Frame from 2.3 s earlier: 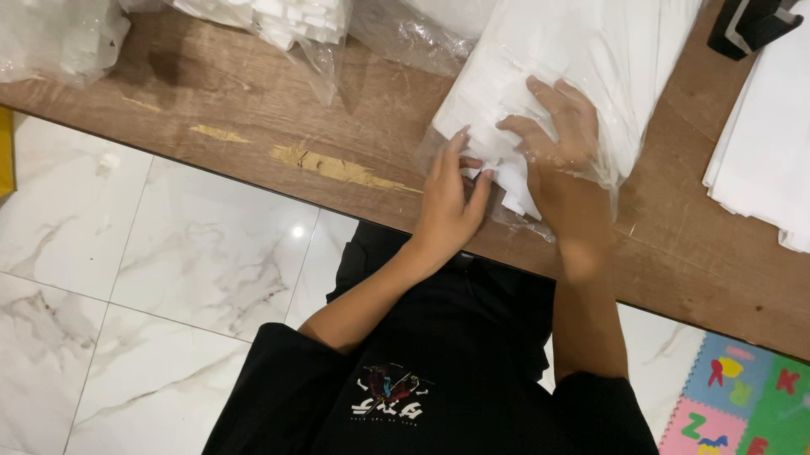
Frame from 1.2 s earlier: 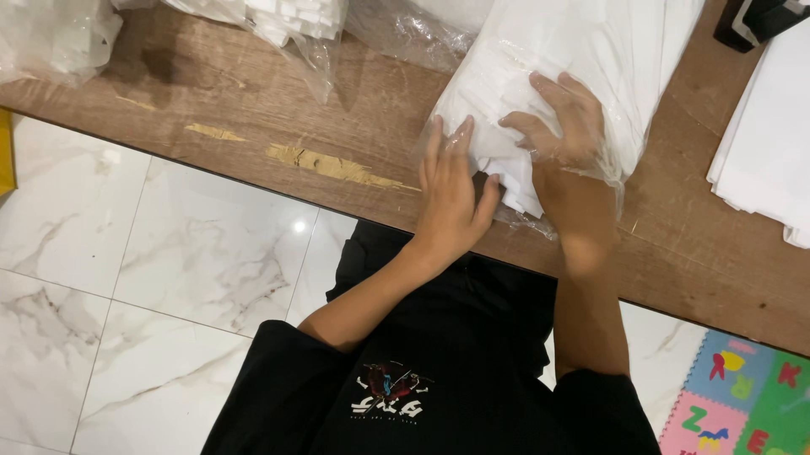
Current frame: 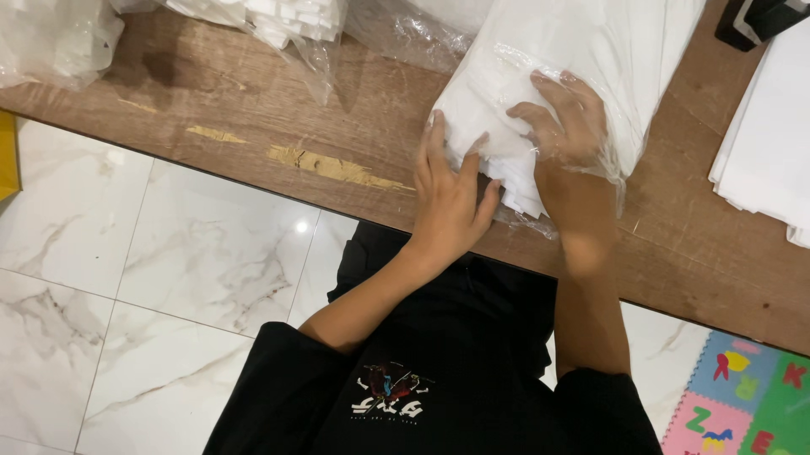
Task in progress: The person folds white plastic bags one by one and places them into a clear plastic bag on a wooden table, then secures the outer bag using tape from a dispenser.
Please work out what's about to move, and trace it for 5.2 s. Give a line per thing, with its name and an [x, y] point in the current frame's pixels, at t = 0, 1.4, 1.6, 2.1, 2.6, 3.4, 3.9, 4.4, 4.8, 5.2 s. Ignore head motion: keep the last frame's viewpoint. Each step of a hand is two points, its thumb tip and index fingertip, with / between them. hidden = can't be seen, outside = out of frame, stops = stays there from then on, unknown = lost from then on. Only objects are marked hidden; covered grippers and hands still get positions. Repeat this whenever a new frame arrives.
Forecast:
clear plastic bag filled with white bags: [577, 70] [579, 71] [580, 68] [602, 30] [636, 47] [604, 47] [579, 36] [585, 20] [591, 20] [605, 30]
left hand: [494, 182]/[486, 140] [502, 184]/[476, 130] [507, 188]/[474, 129] [498, 172]/[506, 115] [508, 242]/[479, 236] [496, 133]/[460, 90] [521, 189]/[463, 86] [476, 183]/[470, 89] [466, 159]/[454, 83] [497, 212]/[431, 119]
right hand: [544, 123]/[516, 113] [566, 124]/[524, 90] [563, 128]/[531, 85] [514, 193]/[513, 117] [632, 164]/[660, 162] [627, 158]/[679, 116] [597, 137]/[662, 104] [543, 181]/[615, 113] [704, 173]/[770, 158] [731, 188]/[738, 170]

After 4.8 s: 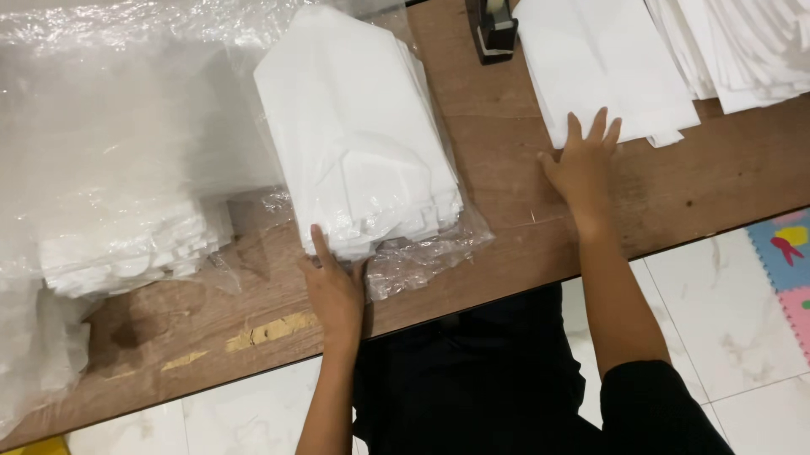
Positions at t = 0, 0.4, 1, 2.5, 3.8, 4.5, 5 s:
bunch of white bags: [605, 61] [602, 68] [602, 64] [549, 157] [594, 153] [631, 125] [647, 88]
left hand: [364, 263]/[310, 227] [400, 290]/[297, 267] [480, 327]/[462, 275] [525, 210]/[499, 183] [544, 265]/[534, 203] [565, 169]/[597, 146] [537, 137]/[538, 100]
right hand: [541, 155]/[573, 117] [576, 148]/[567, 135] [593, 130]/[587, 115] [611, 206]/[650, 176] [673, 218]/[690, 173] [724, 206]/[745, 174] [724, 154]/[687, 181]

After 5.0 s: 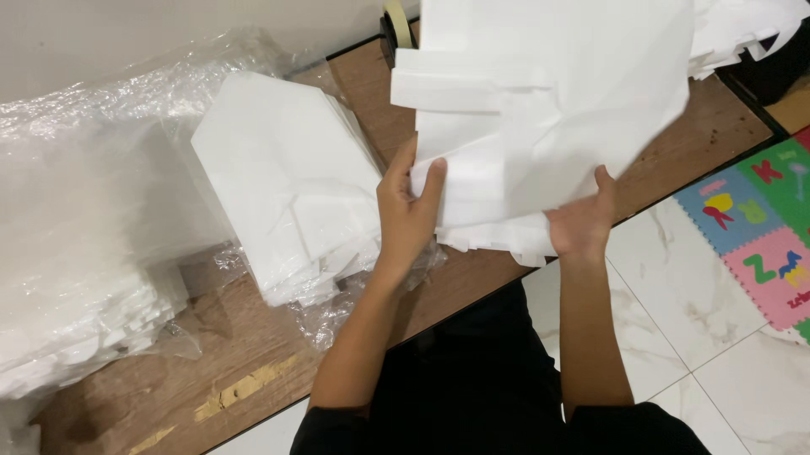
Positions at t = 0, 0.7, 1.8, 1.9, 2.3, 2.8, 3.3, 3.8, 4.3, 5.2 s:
bunch of white bags: [544, 101] [522, 189] [530, 195] [526, 190] [524, 179] [527, 175] [534, 173] [527, 191] [527, 192] [507, 222]
left hand: [439, 159]/[435, 128] [473, 265]/[484, 219] [478, 217]/[467, 220] [479, 210]/[465, 216] [458, 189]/[442, 170] [463, 186]/[432, 168] [478, 181]/[452, 184] [508, 264]/[506, 268] [466, 265]/[430, 227] [446, 318]/[438, 286]
right hand: [607, 148]/[594, 174] [584, 209]/[635, 187] [524, 208]/[509, 205] [518, 204]/[505, 198] [509, 188]/[496, 166] [508, 190]/[484, 161] [520, 191]/[549, 157] [534, 205]/[537, 182] [521, 223]/[538, 184] [550, 156]/[551, 136]

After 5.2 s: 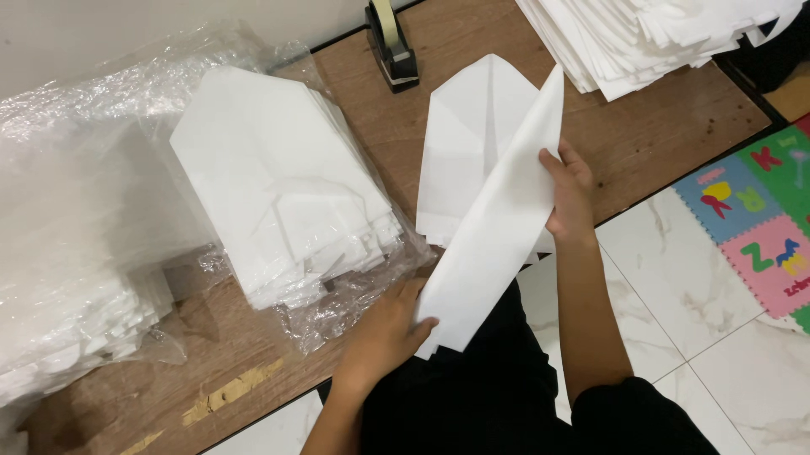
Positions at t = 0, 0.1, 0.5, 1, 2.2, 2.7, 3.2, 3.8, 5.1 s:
bunch of white bags: [496, 221] [493, 234] [463, 237] [439, 206] [417, 235] [428, 245] [432, 245] [439, 231] [407, 174]
left hand: [434, 321]/[427, 288] [446, 318]/[436, 273] [438, 244]/[433, 223] [412, 252]/[412, 224] [426, 320]/[441, 253] [449, 308]/[452, 260] [458, 308]/[455, 261] [427, 346]/[445, 259] [412, 295]/[386, 254]
right hand: [540, 151]/[541, 131] [532, 156]/[540, 136] [500, 157]/[510, 131] [440, 207]/[469, 168] [448, 130]/[452, 123] [470, 95]/[458, 112] [469, 83]/[458, 110] [514, 66]/[483, 100] [426, 188]/[436, 164]

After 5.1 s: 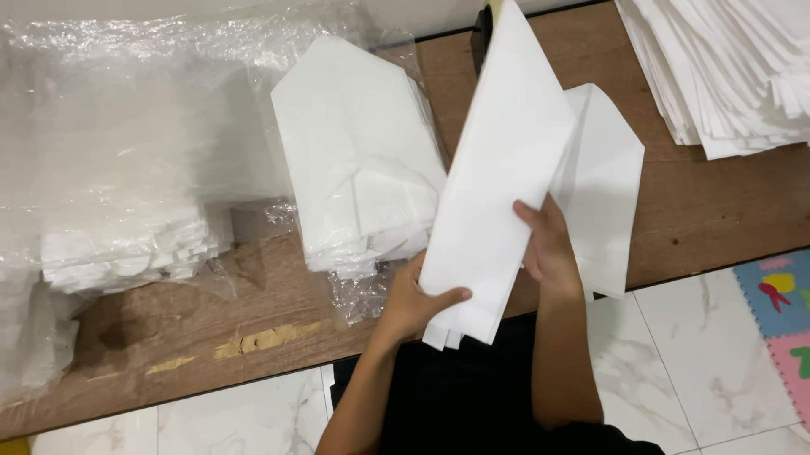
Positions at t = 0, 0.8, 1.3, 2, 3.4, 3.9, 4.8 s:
bunch of white bags: [497, 177] [407, 205] [382, 194] [377, 193] [374, 179] [375, 188] [407, 181]
left hand: [475, 295]/[454, 250] [474, 336]/[418, 243] [432, 298]/[336, 249] [371, 285]/[327, 261] [392, 274]/[370, 242] [421, 294]/[364, 238] [419, 282]/[427, 251]
right hand: [514, 195]/[524, 176] [436, 283]/[424, 228] [422, 274]/[440, 204] [422, 258]/[454, 200] [392, 291]/[391, 230] [438, 296]/[391, 238] [459, 240]/[431, 229]

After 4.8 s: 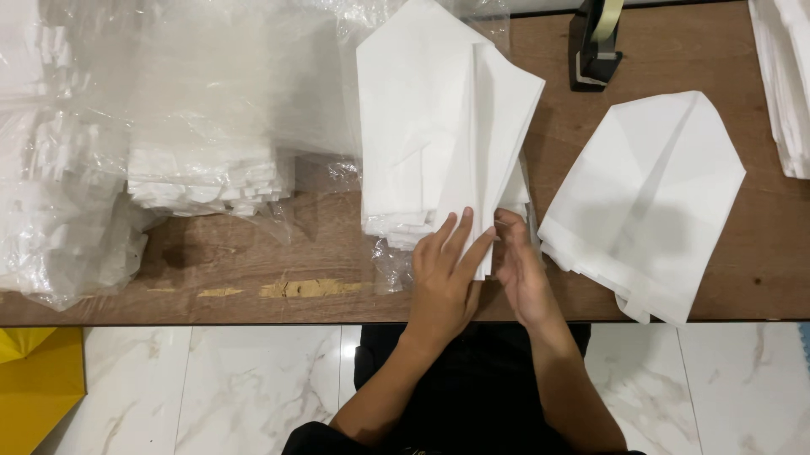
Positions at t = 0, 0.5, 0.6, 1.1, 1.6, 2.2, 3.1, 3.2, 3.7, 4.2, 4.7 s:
bunch of white bags: [485, 158] [495, 166] [498, 170] [515, 164] [520, 204] [491, 247] [483, 294] [483, 295] [487, 291] [599, 259] [606, 267]
left hand: [476, 263]/[494, 233] [499, 274]/[520, 251] [500, 279]/[517, 259] [462, 266]/[439, 227] [445, 309]/[442, 283] [398, 331]/[410, 305] [378, 354]/[400, 330] [378, 353]/[397, 331] [375, 348]/[394, 315] [461, 349]/[472, 315] [459, 322]/[459, 302]
right hand: [525, 229]/[495, 213] [488, 217]/[500, 183] [489, 216]/[510, 181] [497, 219]/[530, 176] [565, 181]/[563, 159] [583, 187]/[590, 167] [608, 182]/[594, 196] [615, 181]/[596, 192] [581, 228]/[574, 205] [629, 262]/[652, 224] [594, 311]/[627, 268]

